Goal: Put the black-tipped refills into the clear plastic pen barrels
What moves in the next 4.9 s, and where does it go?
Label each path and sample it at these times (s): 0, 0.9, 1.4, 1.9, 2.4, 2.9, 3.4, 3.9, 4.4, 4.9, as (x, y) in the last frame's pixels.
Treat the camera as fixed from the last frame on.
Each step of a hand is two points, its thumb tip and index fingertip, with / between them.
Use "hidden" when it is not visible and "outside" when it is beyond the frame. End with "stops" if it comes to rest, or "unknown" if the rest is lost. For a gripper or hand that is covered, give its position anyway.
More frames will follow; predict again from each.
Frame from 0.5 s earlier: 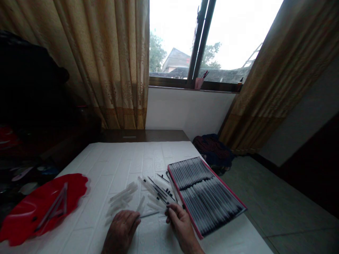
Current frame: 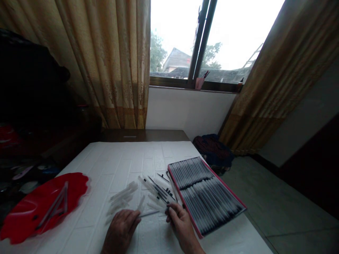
clear plastic pen barrel: (149, 214) (149, 214) (145, 206) (148, 212) hidden hidden hidden hidden hidden hidden
black-tipped pen refill: hidden hidden hidden hidden (176, 192) (158, 207) (163, 206) (165, 196) (166, 196) (175, 200)
left hand: (139, 220)/(140, 214) (139, 222)/(140, 215) (134, 219)/(136, 213) (138, 221)/(139, 216) (125, 209)/(124, 204) (136, 220)/(138, 213) (140, 223)/(140, 225) (131, 214)/(132, 210) (130, 209)/(129, 202) (129, 209)/(129, 202)
right hand: (169, 207)/(167, 207) (169, 207)/(167, 207) (170, 204)/(171, 197) (166, 203)/(165, 204) (187, 195)/(187, 196) (164, 204)/(160, 209) (164, 204)/(161, 210) (168, 196)/(168, 194) (168, 197)/(169, 193) (176, 201)/(173, 201)

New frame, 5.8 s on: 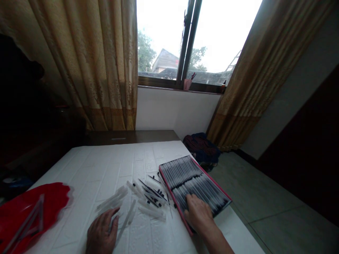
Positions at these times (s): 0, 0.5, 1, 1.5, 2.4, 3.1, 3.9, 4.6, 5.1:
clear plastic pen barrel: hidden (190, 204) (139, 227) (142, 218) stops
left hand: (117, 218)/(118, 210) (117, 218)/(119, 209) (131, 230)/(135, 224) (128, 228)/(131, 222) (129, 227)/(130, 224) (129, 227)/(130, 224) (130, 228)/(130, 225) (131, 230)/(131, 225) (128, 227)/(129, 226)
right hand: (191, 209)/(187, 204) (190, 201)/(187, 202) (148, 232)/(142, 223) (156, 213)/(155, 213) (158, 210)/(155, 207) (157, 210)/(156, 205) (157, 211)/(156, 204) (159, 213)/(159, 207) (159, 210)/(161, 204)

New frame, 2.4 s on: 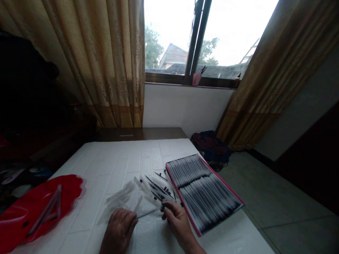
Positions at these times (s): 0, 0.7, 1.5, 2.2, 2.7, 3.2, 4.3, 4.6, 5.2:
clear plastic pen barrel: (148, 213) (148, 213) (149, 214) (149, 215) (150, 214) (148, 213) (151, 220) stops
black-tipped pen refill: hidden hidden hidden hidden hidden hidden (155, 203) (168, 196) (156, 209)
left hand: (136, 221)/(137, 219) (136, 221)/(137, 219) (137, 222)/(137, 220) (138, 224)/(138, 219) (135, 221)/(136, 220) (136, 222)/(136, 216) (128, 215)/(128, 209) (114, 210)/(115, 205) (129, 219)/(130, 211)
right hand: (164, 207)/(162, 204) (164, 208)/(162, 202) (164, 208)/(163, 201) (166, 210)/(165, 204) (165, 207)/(167, 201) (166, 205)/(166, 203) (173, 199)/(173, 200) (177, 196)/(179, 197) (160, 206)/(155, 210)

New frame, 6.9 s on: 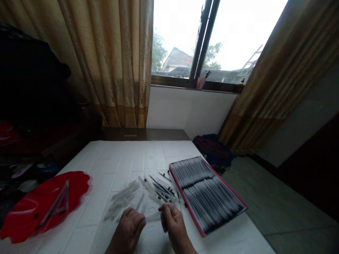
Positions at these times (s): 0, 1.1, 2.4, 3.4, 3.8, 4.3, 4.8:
black-tipped pen refill: (156, 213) (181, 202) hidden hidden hidden hidden hidden
left hand: (142, 222)/(144, 222) (143, 218)/(144, 214) (145, 221)/(149, 215) (144, 219)/(146, 216) stops
right hand: (168, 201)/(164, 208) (187, 205)/(184, 207) (162, 222)/(159, 218) (171, 211)/(168, 210) (171, 207)/(169, 216) (171, 207)/(169, 213) (170, 205)/(169, 213)

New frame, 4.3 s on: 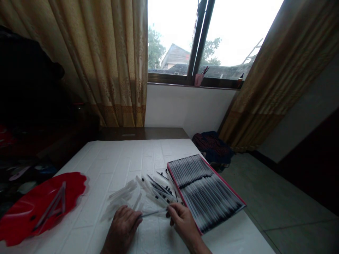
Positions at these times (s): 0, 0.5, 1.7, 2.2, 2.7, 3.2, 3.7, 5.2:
clear plastic pen barrel: (152, 213) (152, 213) (148, 212) (146, 206) (147, 210) hidden hidden hidden
black-tipped pen refill: hidden hidden hidden hidden hidden (177, 187) (167, 194) (167, 191)
left hand: (140, 219)/(142, 216) (140, 219)/(141, 215) (135, 217)/(137, 221) (133, 215)/(134, 222) (135, 217)/(136, 222) (127, 211)/(128, 206) (130, 214)/(131, 207) (123, 211)/(125, 201)
right hand: (167, 206)/(166, 213) (166, 205)/(165, 212) (168, 202)/(167, 201) (168, 197)/(168, 192) (165, 196)/(159, 200) (184, 184)/(181, 185) (171, 194)/(169, 194) (169, 192)/(169, 189)

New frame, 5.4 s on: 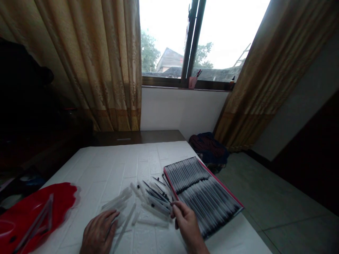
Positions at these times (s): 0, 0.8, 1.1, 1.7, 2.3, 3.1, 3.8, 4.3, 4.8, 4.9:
black-tipped pen refill: (171, 203) (176, 213) hidden hidden hidden hidden hidden hidden hidden hidden
clear pen with black refill: hidden (207, 225) (187, 212) (143, 227) (143, 230) (144, 223) stops
left hand: (116, 225)/(118, 214) (112, 225)/(115, 214) (113, 226)/(116, 215) (129, 245)/(130, 234) (131, 245)/(133, 237) (132, 235)/(133, 226) (131, 236)/(132, 227) (131, 235)/(132, 226) stops
right hand: (172, 204)/(170, 205) (208, 224)/(205, 225) (202, 218)/(199, 222) (160, 214)/(157, 218) (160, 218)/(159, 220) (163, 215)/(160, 214) (164, 214)/(162, 213) stops

